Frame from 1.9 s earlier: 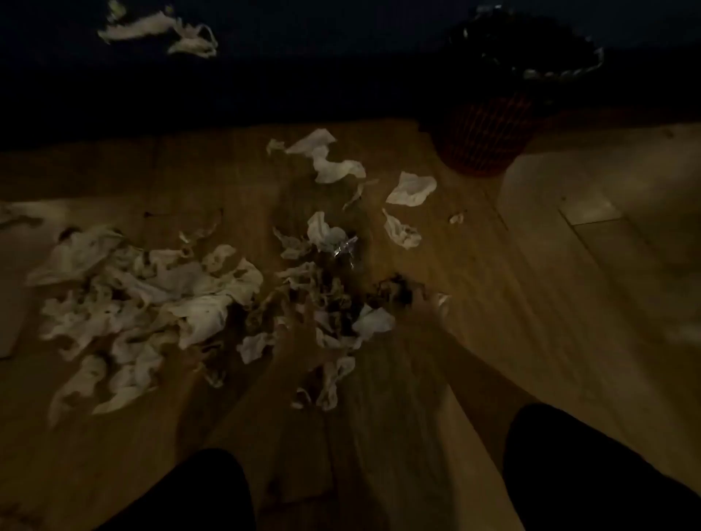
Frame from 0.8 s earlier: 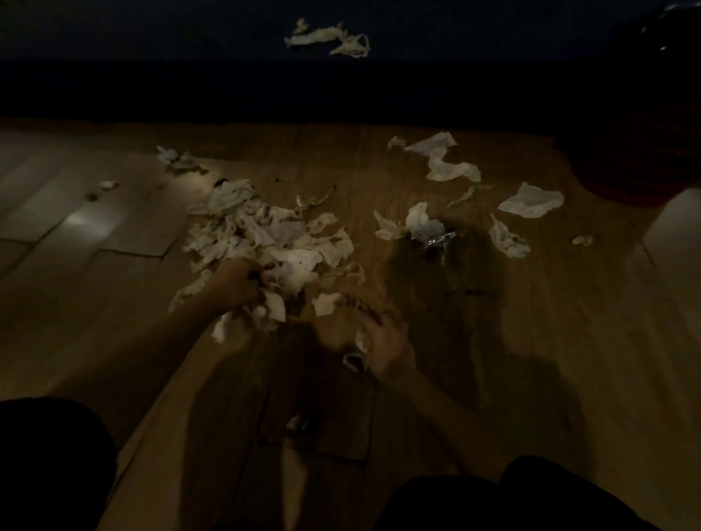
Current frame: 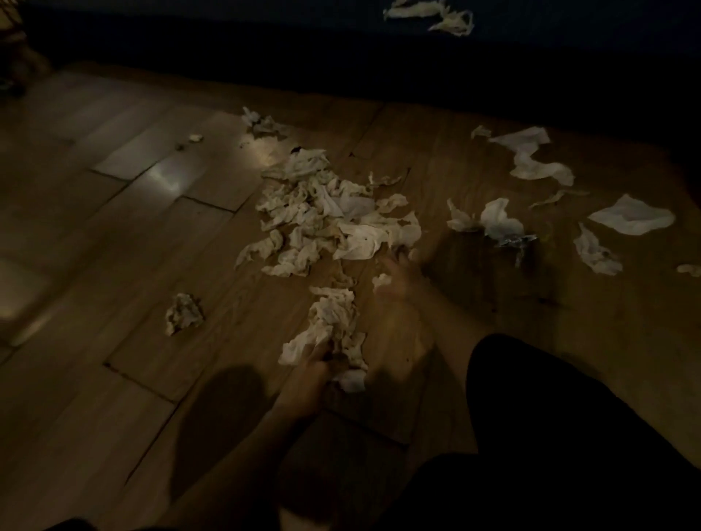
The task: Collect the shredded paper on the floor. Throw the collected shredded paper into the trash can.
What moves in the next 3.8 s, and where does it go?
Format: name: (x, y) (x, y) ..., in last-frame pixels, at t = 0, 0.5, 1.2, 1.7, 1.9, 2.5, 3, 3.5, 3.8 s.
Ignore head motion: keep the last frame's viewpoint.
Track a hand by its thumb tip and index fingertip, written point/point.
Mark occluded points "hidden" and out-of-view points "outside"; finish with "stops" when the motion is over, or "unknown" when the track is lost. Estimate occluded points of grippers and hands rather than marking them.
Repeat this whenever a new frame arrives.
crumpled tissue wad: (326, 326) (333, 311) (243, 299) (174, 320) (170, 319) (157, 261) (182, 244) (390, 170) (558, 83)
bunch of torn tissue: (386, 280) (377, 256) (348, 268) (281, 259) (272, 252) (269, 233) (274, 260) (426, 199) (626, 108)
left hand: (347, 383)/(354, 362) (344, 324)/(341, 292) (254, 305)/(236, 294) (213, 319)/(196, 303) (192, 324)/(189, 315) (167, 268)/(160, 255) (190, 252)/(185, 241) (394, 186)/(388, 177) (548, 86)/(562, 70)
right hand: (375, 289)/(387, 259) (381, 261)/(376, 258) (351, 280)/(344, 263) (290, 243)/(287, 240) (280, 238)/(273, 233) (281, 237)/(275, 218) (272, 295)/(272, 281) (439, 199)/(430, 197) (656, 107)/(640, 95)

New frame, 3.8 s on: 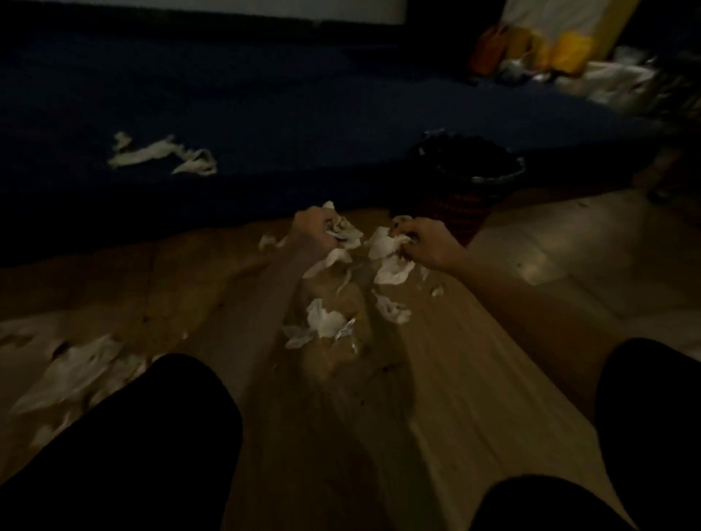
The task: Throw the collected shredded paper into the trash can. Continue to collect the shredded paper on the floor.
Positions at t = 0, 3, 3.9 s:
shiny foil wrapper: (346, 330) (346, 330) (324, 265)
twisted white tissue sheet: (326, 261) (336, 230) (339, 225)
left hand: (335, 238)/(337, 221) (319, 292)/(314, 288) (322, 266)/(318, 262)
right hand: (405, 245)/(392, 234) (334, 240)/(330, 237) (335, 225)/(328, 225)

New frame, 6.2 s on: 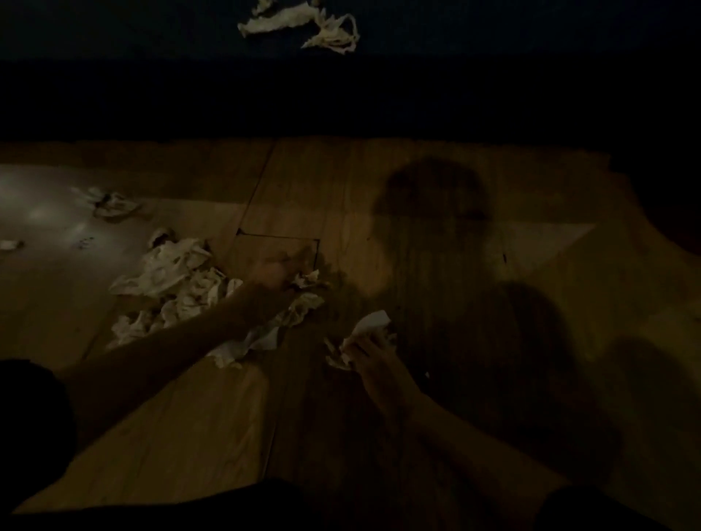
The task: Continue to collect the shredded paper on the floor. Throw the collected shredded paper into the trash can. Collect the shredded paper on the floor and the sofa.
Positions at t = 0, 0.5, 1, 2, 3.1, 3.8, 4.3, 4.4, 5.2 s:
pile of shredded paper: (181, 296) (181, 296) (181, 296) (203, 328) outside hidden hidden hidden hidden
shiny foil wrapper: (308, 279) (320, 310) (257, 268) (193, 297) outside hidden hidden hidden hidden
twisted white tissue sheet: (361, 337) (422, 365) (338, 282) (275, 298) outside hidden hidden hidden hidden
crumpled white paper scraps: hidden hidden hidden hidden hidden hidden hidden (210, 264) (164, 269)
left hand: (302, 286)/(301, 258) (297, 315)/(308, 301) (244, 281)/(248, 269) (194, 320)/(193, 312) outside outside (435, 135)/(427, 137) (319, 190)/(317, 194) (184, 287)/(190, 277)
right hand: (356, 366)/(346, 358) (421, 388)/(413, 376) (344, 287)/(338, 276) (262, 303)/(257, 302) outside outside (518, 109)/(515, 102) (406, 183)/(405, 176) (246, 340)/(232, 338)

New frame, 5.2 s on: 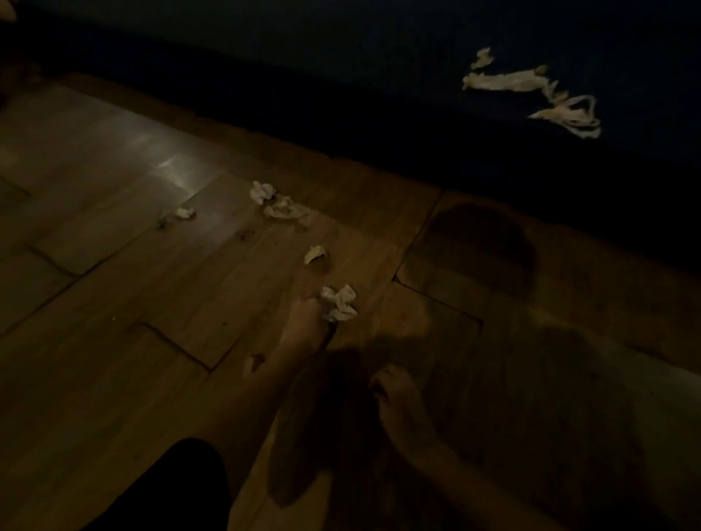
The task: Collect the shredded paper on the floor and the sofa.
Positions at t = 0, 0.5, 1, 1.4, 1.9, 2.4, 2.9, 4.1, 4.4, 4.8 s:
crumpled white paper scraps: (338, 303) (214, 292) (209, 275) (158, 193) (195, 150) (245, 170) (93, 200) (207, 132) (349, 52) (479, 17)
small clump of paper scraps: (275, 201) (275, 201) (275, 201) (274, 215) (268, 233) (285, 242) (176, 250) (278, 181) (414, 127) (506, 170)
left hand: (334, 318)/(339, 307) (203, 314)/(209, 296) (201, 297)/(203, 280) (162, 228)/(175, 218) (203, 177)/(206, 175) (249, 193)/(245, 183) (102, 220)/(96, 220) (218, 163)/(219, 161) (343, 89)/(341, 87) (459, 65)/(459, 64)
right hand: (380, 401)/(367, 392) (246, 368)/(244, 364) (306, 257)/(306, 262) (292, 192)/(285, 197) (263, 191)/(257, 188) (269, 199)/(272, 202) (170, 210)/(174, 215) (274, 140)/(273, 146) (425, 86)/(425, 91) (541, 102)/(544, 111)

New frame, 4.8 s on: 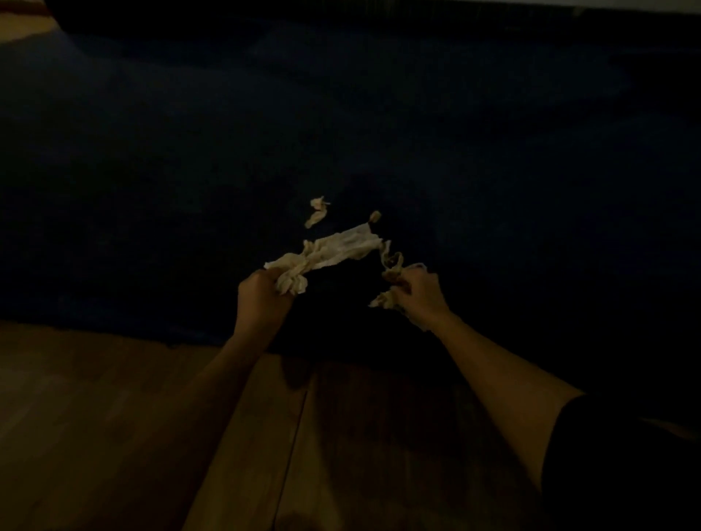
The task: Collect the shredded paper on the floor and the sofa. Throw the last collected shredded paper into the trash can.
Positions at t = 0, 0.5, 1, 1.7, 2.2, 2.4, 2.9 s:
crumpled white paper scraps: (288, 273) (328, 230) (327, 246) (328, 209) (347, 219) (366, 209) (568, 178)
small clump of paper scraps: (389, 291) (407, 265) (393, 275) (379, 206) (376, 228) (393, 215) (614, 193)
long white tissue strip: (343, 245) (343, 245) (357, 246) (337, 242) (352, 246) (371, 242) (548, 234)
left hand: (291, 287)/(292, 280) (326, 244)/(325, 247) (358, 257)/(345, 235) (324, 210)/(323, 200) (345, 213)/(345, 212) (367, 216)/(365, 207) (560, 174)/(559, 172)
right hand: (392, 288)/(398, 293) (422, 262)/(416, 260) (409, 277)/(399, 265) (395, 198)/(389, 192) (395, 219)/(377, 214) (413, 213)/(401, 200) (642, 199)/(639, 179)

